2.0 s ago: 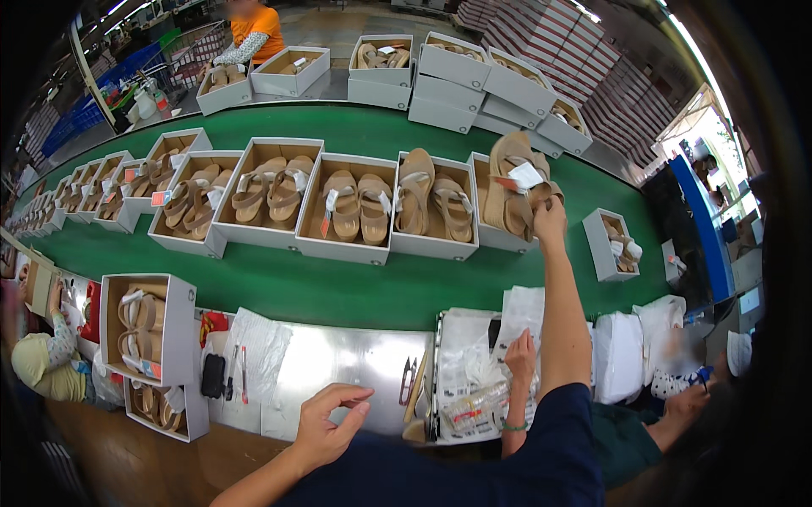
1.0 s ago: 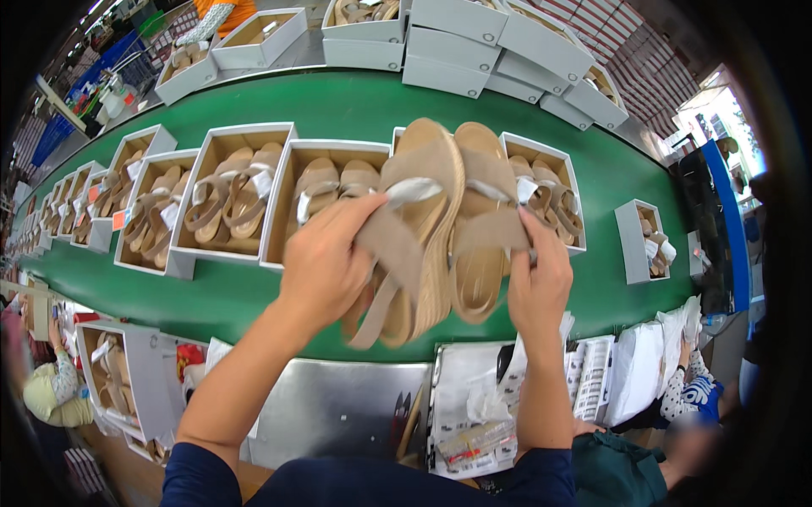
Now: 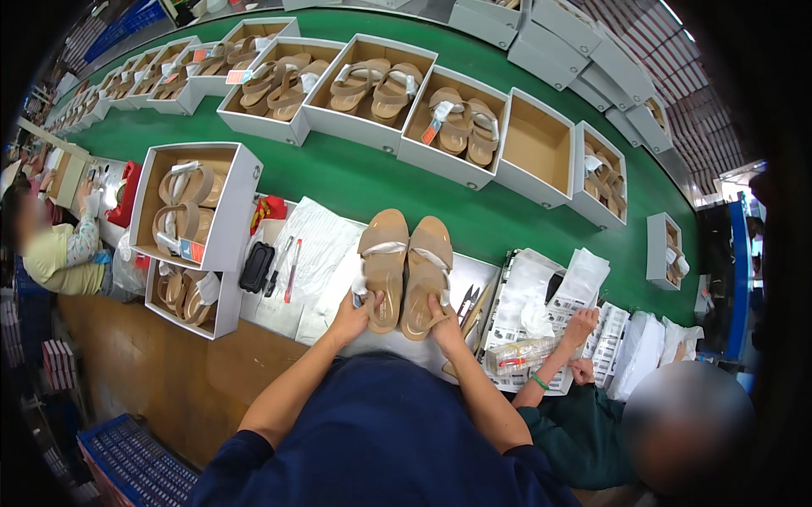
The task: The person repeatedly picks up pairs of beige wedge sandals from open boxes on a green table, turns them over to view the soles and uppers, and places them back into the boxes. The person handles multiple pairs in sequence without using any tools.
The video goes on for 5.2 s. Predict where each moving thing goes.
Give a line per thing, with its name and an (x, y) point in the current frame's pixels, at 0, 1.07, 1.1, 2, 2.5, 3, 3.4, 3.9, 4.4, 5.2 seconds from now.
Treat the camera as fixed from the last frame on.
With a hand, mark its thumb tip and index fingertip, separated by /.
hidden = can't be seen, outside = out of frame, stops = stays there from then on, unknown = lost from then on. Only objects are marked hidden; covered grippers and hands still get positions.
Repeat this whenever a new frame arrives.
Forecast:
beige wedge sandal with tag: (382, 269) (392, 298) (384, 298) (343, 257) (405, 261) (371, 315) (359, 304) (358, 300) (377, 297) (366, 246)
beige wedge sandal: (426, 275) (488, 313) (487, 311) (576, 307) (474, 274) (477, 328) (473, 322) (459, 323) (438, 299) (414, 292)
left hand: (381, 297)/(368, 277) (318, 309)/(351, 276) (319, 308)/(352, 275) (337, 284)/(289, 241) (361, 296)/(395, 278) (336, 310)/(388, 293) (355, 336)/(346, 259) (351, 327)/(326, 273) (370, 298)/(382, 285) (378, 279)/(345, 234)
right hand: (428, 297)/(426, 299) (502, 339)/(478, 317) (500, 339)/(479, 316) (569, 333)/(597, 319) (484, 315)/(458, 290) (502, 344)/(441, 318) (468, 351)/(489, 287) (454, 347)/(485, 296) (459, 305)/(447, 295) (455, 362)/(460, 352)

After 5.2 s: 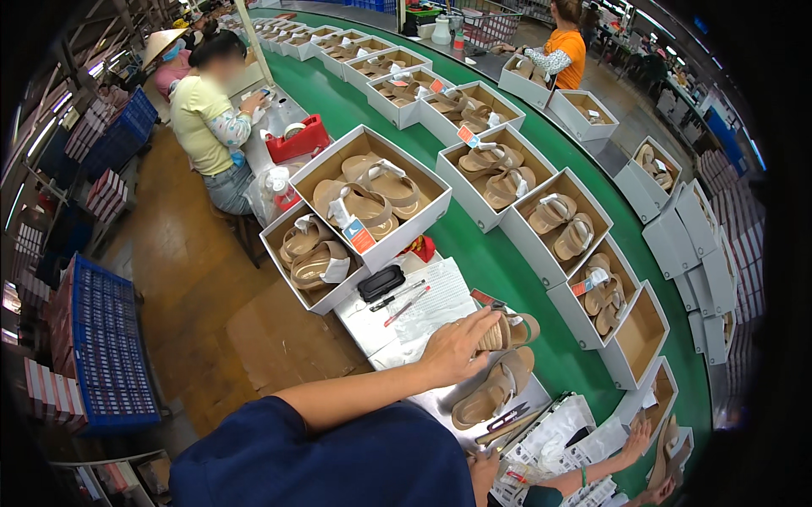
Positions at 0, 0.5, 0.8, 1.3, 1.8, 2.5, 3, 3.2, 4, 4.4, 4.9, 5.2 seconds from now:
beige wedge sandal with tag: (502, 331) (510, 379) (488, 419) (484, 437) (463, 319) (496, 321) (513, 343) (517, 344) (495, 347) (495, 367) (485, 360) (491, 358)
beige wedge sandal: (495, 388) (495, 388) (495, 388) (495, 388) (495, 388) (533, 391) (550, 398) (558, 403) (572, 390) (550, 396) (536, 392) (544, 393)
yellowish rubber cleaning block: hidden (552, 451) (540, 454) (566, 406) (499, 431) (477, 419) stops
left hand: (493, 359)/(494, 313) (502, 403)/(525, 352) (483, 443)/(512, 402) (471, 455)/(507, 422) (429, 303)/(416, 276) (440, 341)/(434, 311) (462, 386)/(465, 348) (456, 395)/(463, 348) (471, 367)/(490, 306) (482, 331)/(507, 341) (468, 331)/(492, 340) (472, 328)/(501, 333)
right hand: (474, 455)/(483, 450) (533, 449)/(554, 441) (517, 450)/(541, 437) (552, 400)/(569, 393) (490, 429)/(513, 423) (527, 417)/(516, 398) (533, 428)/(512, 396) (537, 431)/(525, 396) (528, 441)/(589, 400) (552, 401)/(524, 379) (540, 389)/(507, 376) (538, 395)/(509, 373)

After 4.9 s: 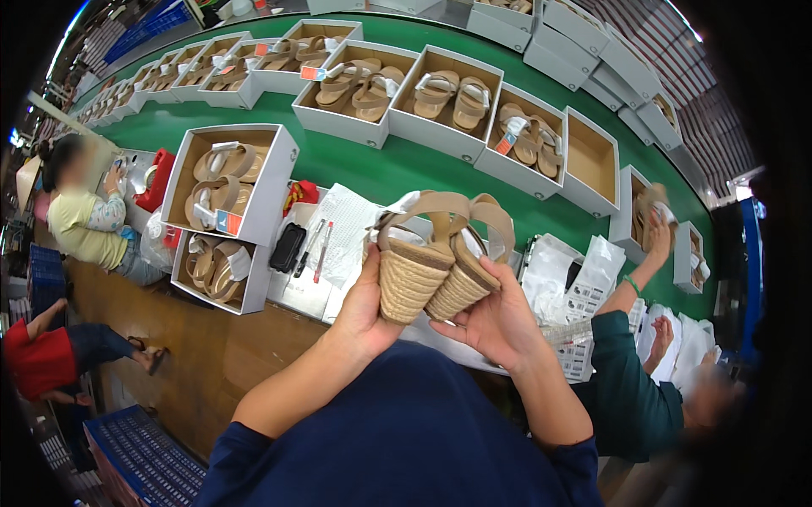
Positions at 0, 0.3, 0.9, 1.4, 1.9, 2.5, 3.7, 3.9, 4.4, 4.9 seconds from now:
beige wedge sandal with tag: (414, 260) (413, 255) (398, 246) (367, 269) (369, 271) (382, 267) (575, 231) (611, 236) (622, 163) (602, 165)
beige wedge sandal: (472, 264) (480, 260) (478, 248) (496, 274) (499, 276) (485, 283) (505, 194) (554, 196) (643, 172) (619, 178)
beige wedge sandal with tag: (518, 132) (518, 132) (518, 132) (518, 132) (518, 132) (518, 132) (518, 132) (518, 132) (518, 132) (545, 121)
left hand: (375, 242)/(410, 236) (369, 237)/(411, 225) (354, 245)/(409, 227) (390, 257)/(424, 253) (391, 261)/(429, 259) (374, 297)/(353, 227) (471, 337)/(489, 275) (455, 316)/(470, 283) (437, 271)/(444, 252) (442, 245)/(442, 230)
right hand: (485, 256)/(446, 263) (487, 264)/(446, 259) (512, 262)/(480, 247) (489, 270)/(459, 249) (487, 276)/(456, 257) (497, 327)/(545, 269) (546, 229)/(528, 208) (567, 217)/(553, 198) (640, 182)/(639, 184) (541, 148)/(549, 161)

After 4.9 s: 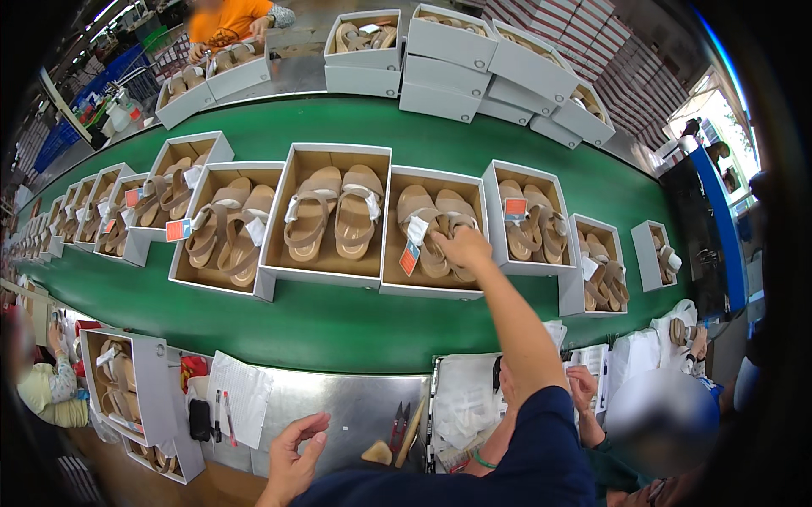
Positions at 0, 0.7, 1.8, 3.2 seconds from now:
beige wedge sandal with tag: (422, 231) (299, 406) (280, 442) (267, 445)
beige wedge sandal: (459, 228) (361, 380) (324, 428) (343, 434)
left hand: (322, 436)/(320, 415) (331, 446)/(296, 400) (286, 450)/(269, 422) (255, 459)/(284, 438)
right hand: (441, 233)/(457, 240) (352, 410)/(360, 393) (342, 440)/(350, 422) (370, 449)/(339, 438)

